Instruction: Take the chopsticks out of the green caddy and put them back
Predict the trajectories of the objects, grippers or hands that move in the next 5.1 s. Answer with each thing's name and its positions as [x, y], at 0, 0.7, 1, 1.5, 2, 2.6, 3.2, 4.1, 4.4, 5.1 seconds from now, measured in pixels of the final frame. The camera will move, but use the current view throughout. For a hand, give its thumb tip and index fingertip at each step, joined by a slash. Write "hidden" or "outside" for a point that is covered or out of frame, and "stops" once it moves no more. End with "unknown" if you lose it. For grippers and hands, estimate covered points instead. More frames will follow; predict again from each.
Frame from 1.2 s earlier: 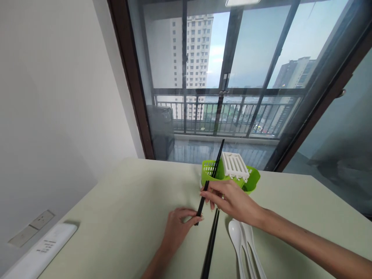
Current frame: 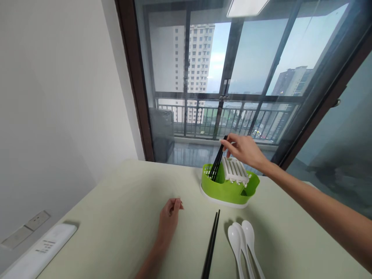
pair of black chopsticks: [212, 244] [212, 244] [212, 244] [198, 234] [195, 225] [199, 206] [212, 182] [217, 165] [216, 166] hidden
left hand: [180, 198]/[182, 208] [181, 199]/[182, 211] [181, 199]/[182, 213] [188, 203]/[187, 216] [196, 235]/[202, 243] [200, 219]/[205, 224] [202, 221]/[198, 202] [200, 214]/[201, 218] stops
right hand: [221, 141]/[226, 149] [211, 172]/[209, 173] [221, 246]/[212, 245] [203, 234]/[201, 236] [201, 217]/[200, 220] [197, 187]/[200, 197] [226, 160]/[229, 173] [220, 147]/[222, 145] [225, 157]/[223, 154] [259, 234]/[245, 215]

